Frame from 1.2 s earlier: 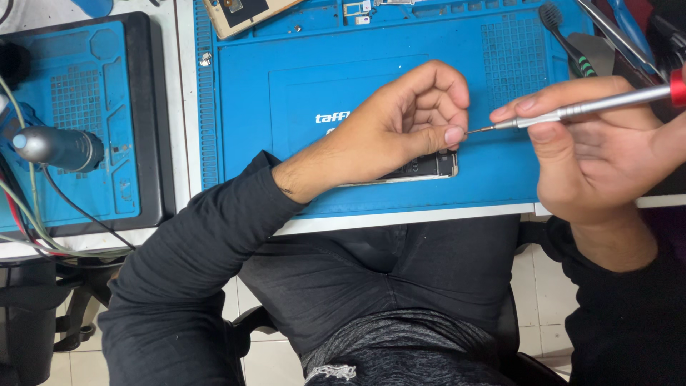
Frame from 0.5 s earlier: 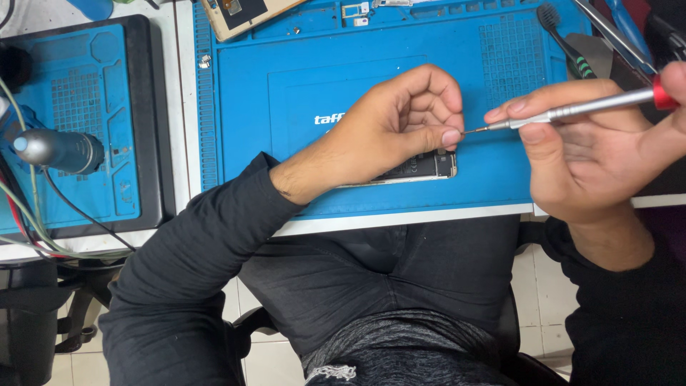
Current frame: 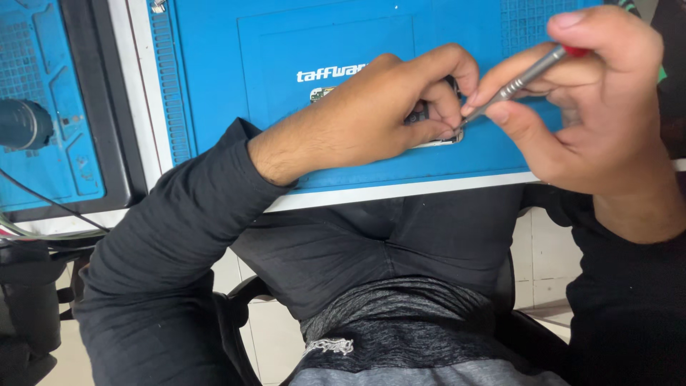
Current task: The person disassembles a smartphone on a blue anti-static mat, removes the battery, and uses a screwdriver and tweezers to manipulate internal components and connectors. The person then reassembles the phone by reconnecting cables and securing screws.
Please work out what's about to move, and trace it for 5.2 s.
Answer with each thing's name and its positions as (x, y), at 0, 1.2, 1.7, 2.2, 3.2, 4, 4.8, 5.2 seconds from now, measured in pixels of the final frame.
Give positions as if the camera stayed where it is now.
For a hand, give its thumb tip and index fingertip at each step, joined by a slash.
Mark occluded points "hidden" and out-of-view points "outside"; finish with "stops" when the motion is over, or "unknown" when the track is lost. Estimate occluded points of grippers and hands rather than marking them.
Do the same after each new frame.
silver precision screwdriver with red cap: (522, 81) (496, 126) (463, 120) (454, 123) (467, 120) (479, 103) outside outside
right hand: (487, 98)/(557, 25) (493, 120)/(500, 98) (462, 132)/(474, 105) (458, 130)/(453, 109) (454, 136)/(471, 93) (464, 127)/(490, 58) outside outside

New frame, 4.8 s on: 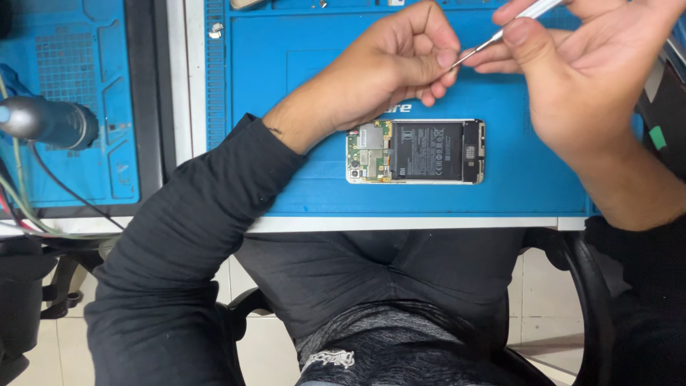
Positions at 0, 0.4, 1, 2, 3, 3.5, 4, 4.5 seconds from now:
silver precision screwdriver with red cap: (527, 15) (523, 20) (510, 29) (526, 75) (508, 77) (501, 76) (499, 84) hidden
left hand: (451, 59)/(450, 53) (449, 60)/(447, 52) (438, 54)/(438, 50) (427, 44)/(424, 45) (431, 49)/(429, 62) (420, 36)/(409, 33) unknown
right hand: (529, 33)/outside (525, 42)/outside (505, 55)/outside (506, 89)/(555, 23) (479, 97)/(506, 42) (493, 98)/(509, 50) (488, 99)/(495, 49) unknown

